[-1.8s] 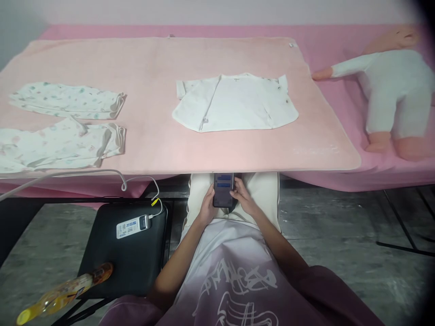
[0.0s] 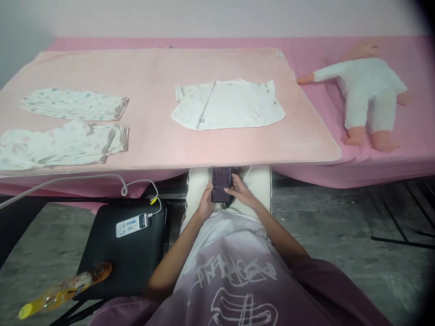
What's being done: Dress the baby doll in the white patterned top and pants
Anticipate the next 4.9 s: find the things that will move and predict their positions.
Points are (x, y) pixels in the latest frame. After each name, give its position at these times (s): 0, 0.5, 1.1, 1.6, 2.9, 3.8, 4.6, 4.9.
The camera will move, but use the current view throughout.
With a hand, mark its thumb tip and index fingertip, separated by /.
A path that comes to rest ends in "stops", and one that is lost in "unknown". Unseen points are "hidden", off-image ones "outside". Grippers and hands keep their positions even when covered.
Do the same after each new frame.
black smartphone: (221, 185) (220, 185) (220, 185) (219, 188) (198, 205) hidden (133, 231) (133, 231)
left hand: (214, 184)/(219, 178) (213, 184)/(217, 179) (214, 184)/(217, 177) (212, 189)/(217, 182) (191, 207)/(192, 197) unknown
right hand: (224, 189)/(225, 175) (224, 199)/(227, 174) (218, 183)/(223, 174) (218, 178)/(222, 174) (201, 187)/(202, 189) (278, 182)/(270, 187) unknown

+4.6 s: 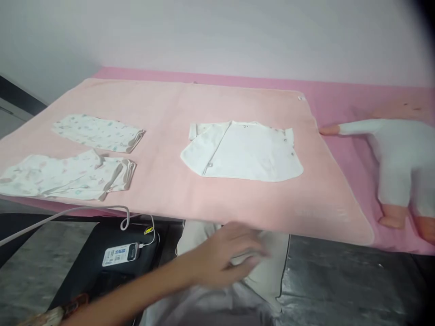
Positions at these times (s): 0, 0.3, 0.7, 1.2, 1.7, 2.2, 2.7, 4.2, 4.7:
baby doll: (406, 149) (409, 146) (406, 148) (278, 140) (263, 146) (263, 147) (269, 145) (236, 132) (234, 137)
white patterned baby top: (241, 151) (241, 151) (241, 151) (241, 151) (241, 151) (228, 154) (236, 156) (240, 145) (238, 146)
left hand: (259, 260)/(269, 258) (339, 147)/(343, 133) (350, 127)/(344, 124) (237, 123)/(233, 122) (218, 127)/(216, 127) (206, 114)/(207, 128) (217, 134)/(210, 136) (212, 116)/(217, 114) (215, 119)/(216, 116)

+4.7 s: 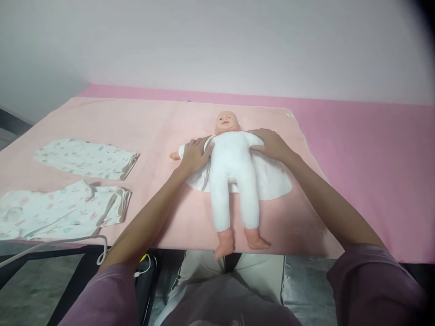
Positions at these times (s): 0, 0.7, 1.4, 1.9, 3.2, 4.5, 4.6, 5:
baby doll: (231, 159) (234, 158) (228, 160) (232, 159) (234, 162) (236, 148) stops
white patterned baby top: (236, 168) (229, 167) (235, 166) (235, 164) (234, 165) (239, 149) (241, 144) (235, 142)
left hand: (212, 143)/(212, 137) (270, 150)/(272, 143) (265, 153)/(257, 149) (264, 145)/(259, 140) (187, 166)/(191, 150) (201, 145)/(196, 151) (204, 129)/(202, 135) (230, 168)/(221, 158)
right hand: (248, 146)/(245, 134) (255, 164)/(261, 168) (277, 147)/(283, 153) (273, 149)/(282, 153) (274, 170)/(271, 161) (278, 149)/(282, 156) (281, 127)/(278, 135) (248, 169)/(252, 161)

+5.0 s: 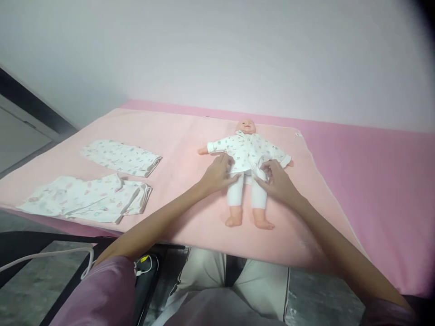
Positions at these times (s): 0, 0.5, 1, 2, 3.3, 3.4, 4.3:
white patterned baby top: (246, 153) (246, 156) (247, 157) (247, 158) (247, 158) (248, 160) (246, 164)
left hand: (240, 175)/(233, 166) (228, 157)/(227, 162) (245, 132)/(247, 133) (224, 178)/(221, 171) (201, 154)/(200, 155) (211, 148)/(211, 143) (230, 135)/(227, 132)
right hand: (256, 178)/(260, 171) (263, 163)/(260, 163) (251, 130)/(251, 132) (268, 187)/(271, 183) (298, 175)/(301, 174) (288, 166)/(290, 160) (266, 142)/(264, 142)

